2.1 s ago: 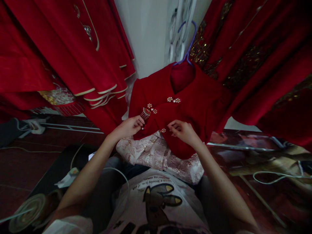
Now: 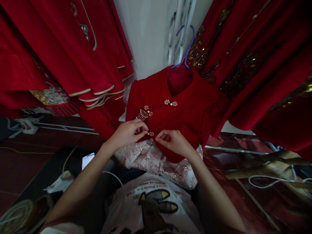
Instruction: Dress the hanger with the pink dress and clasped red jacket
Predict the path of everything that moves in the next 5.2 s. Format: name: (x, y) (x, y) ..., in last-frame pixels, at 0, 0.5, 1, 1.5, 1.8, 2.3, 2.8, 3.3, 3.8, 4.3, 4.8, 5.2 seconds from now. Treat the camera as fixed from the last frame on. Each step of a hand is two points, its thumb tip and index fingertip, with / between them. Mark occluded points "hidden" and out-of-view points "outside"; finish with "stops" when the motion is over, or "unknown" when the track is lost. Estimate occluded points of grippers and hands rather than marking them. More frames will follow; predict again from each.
red jacket with flower clasps: (174, 114) (174, 113) (174, 114) (175, 114) (175, 113) (176, 113) (178, 115) (176, 116) (176, 88) (175, 89) (129, 118) (129, 118)
pink brocade dress: (154, 161) (154, 161) (154, 161) (154, 161) (154, 161) (154, 161) (154, 161) (154, 161) (154, 161) (154, 161) (163, 143) (164, 142)
left hand: (146, 131)/(147, 131) (149, 135)/(147, 133) (148, 134)/(147, 133) (147, 114)/(149, 108) (149, 114)/(150, 112) (150, 109)/(151, 110) (173, 104)/(173, 102) (170, 103)/(169, 105) (147, 90)/(148, 92) (141, 83)/(142, 85) (137, 83)/(138, 85) (125, 91)/(122, 94)
right hand: (158, 138)/(157, 139) (155, 135)/(155, 134) (150, 136)/(155, 136) (153, 139)/(157, 138) (155, 139)/(159, 138) (155, 138)/(159, 136) (173, 148)/(175, 143) (179, 115)/(178, 111) (186, 101)/(206, 93) (217, 83)/(220, 97) (224, 95)/(220, 91) (230, 109)/(228, 107)

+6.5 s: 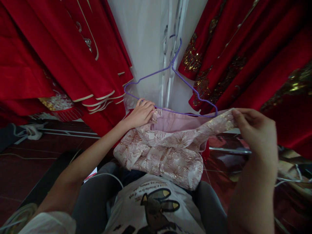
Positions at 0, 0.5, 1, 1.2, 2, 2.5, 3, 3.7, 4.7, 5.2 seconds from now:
red jacket with flower clasps: (191, 115) (191, 115) (191, 115) (191, 115) (191, 115) (128, 112) (161, 92) (161, 88) (180, 89) (176, 111)
pink brocade dress: (163, 147) (165, 145) (161, 142) (160, 141) (162, 141) (161, 140) (162, 143) (153, 156) stops
left hand: (154, 111)/(155, 112) (164, 111)/(164, 114) (123, 99)/(124, 101) (125, 96)/(126, 97) (126, 93)/(130, 94) (131, 88)/(131, 95) (162, 76)/(157, 79) (153, 83)/(150, 88) (145, 86)/(140, 92) (162, 110)/(161, 107)
right hand: (233, 112)/(232, 110) (207, 89)/(206, 87) (207, 90)/(206, 89) (207, 90)/(206, 90) (204, 91)/(204, 95) (205, 90)/(205, 94) (205, 92)/(212, 97) (179, 96)/(179, 97) (237, 110)/(237, 93) (167, 116)/(164, 104)

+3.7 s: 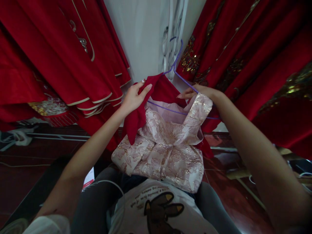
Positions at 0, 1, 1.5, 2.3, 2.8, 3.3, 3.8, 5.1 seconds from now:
red jacket with flower clasps: (161, 91) (180, 93) (178, 115) (175, 119) (175, 119) (176, 119) (177, 119) (177, 117)
left hand: (154, 86)/(150, 91) (145, 89)/(140, 95) (163, 113)/(161, 109) (162, 113)/(163, 110) (165, 113)/(164, 111) (169, 112)/(167, 112) (169, 114)/(167, 113) (163, 118)/(165, 118)
right hand: (179, 98)/(178, 99) (239, 113)/(238, 97) (168, 119)/(165, 107) (169, 110)/(168, 105) (170, 107)/(169, 104) (171, 108)/(171, 102) (171, 111)/(172, 103) (164, 134)/(173, 115)

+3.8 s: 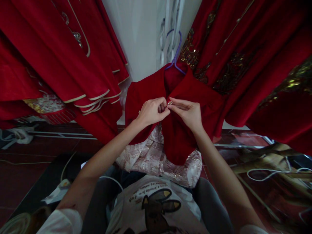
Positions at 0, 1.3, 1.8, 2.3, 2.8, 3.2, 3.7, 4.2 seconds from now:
left hand: (167, 110)/(165, 110) (160, 115)/(162, 115) (168, 119)/(168, 111) (170, 120)/(169, 112) (147, 117)/(145, 114) (145, 112)/(143, 111) (143, 111)/(143, 110) (145, 115)/(145, 111)
right hand: (169, 108)/(170, 99) (162, 131)/(171, 111) (176, 120)/(177, 119) (170, 125)/(175, 124) (178, 127)/(184, 119) (151, 117)/(154, 116) (148, 114)/(148, 112) (148, 111)/(148, 110)

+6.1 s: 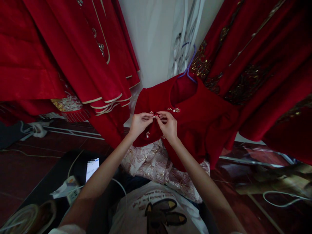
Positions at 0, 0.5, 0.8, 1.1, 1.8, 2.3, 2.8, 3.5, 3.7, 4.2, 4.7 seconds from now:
left hand: (153, 118)/(153, 116) (151, 138)/(147, 130) (160, 147)/(160, 140) (157, 143)/(160, 139) (158, 144)/(157, 141) (159, 143)/(159, 139) (158, 143)/(158, 140) (160, 142)/(158, 140) (160, 142)/(158, 141) (161, 142)/(159, 141) (157, 118)/(158, 118)
right hand: (158, 117)/(158, 113) (165, 134)/(164, 131) (163, 143)/(163, 139) (166, 142)/(168, 137) (161, 141)/(159, 138) (162, 140)/(161, 136) (163, 140)/(162, 136) (163, 141)/(163, 140) (162, 142)/(162, 141) (163, 144)/(164, 144) (171, 145)/(172, 146)

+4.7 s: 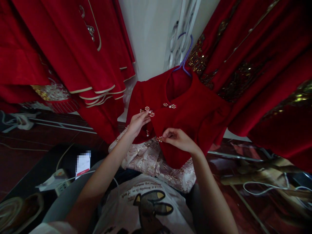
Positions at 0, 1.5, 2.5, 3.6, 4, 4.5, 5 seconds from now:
red jacket with flower clasps: (176, 117) (178, 118) (178, 118) (183, 104) (128, 119) stops
pink brocade dress: (152, 161) (152, 161) (152, 161) (161, 143) (159, 143) (158, 149) (159, 151)
left hand: (150, 111)/(151, 112) (171, 108)/(171, 104) (166, 100)/(163, 100) (139, 92)/(138, 91) (140, 87)/(140, 85) (134, 117)/(135, 118) (162, 113)/(159, 113)
right hand: (162, 139)/(164, 140) (169, 150)/(166, 146) (167, 91)/(169, 85) (221, 91)/(219, 102) (219, 98)/(216, 97) (206, 130)/(206, 133) (204, 123)/(201, 124)

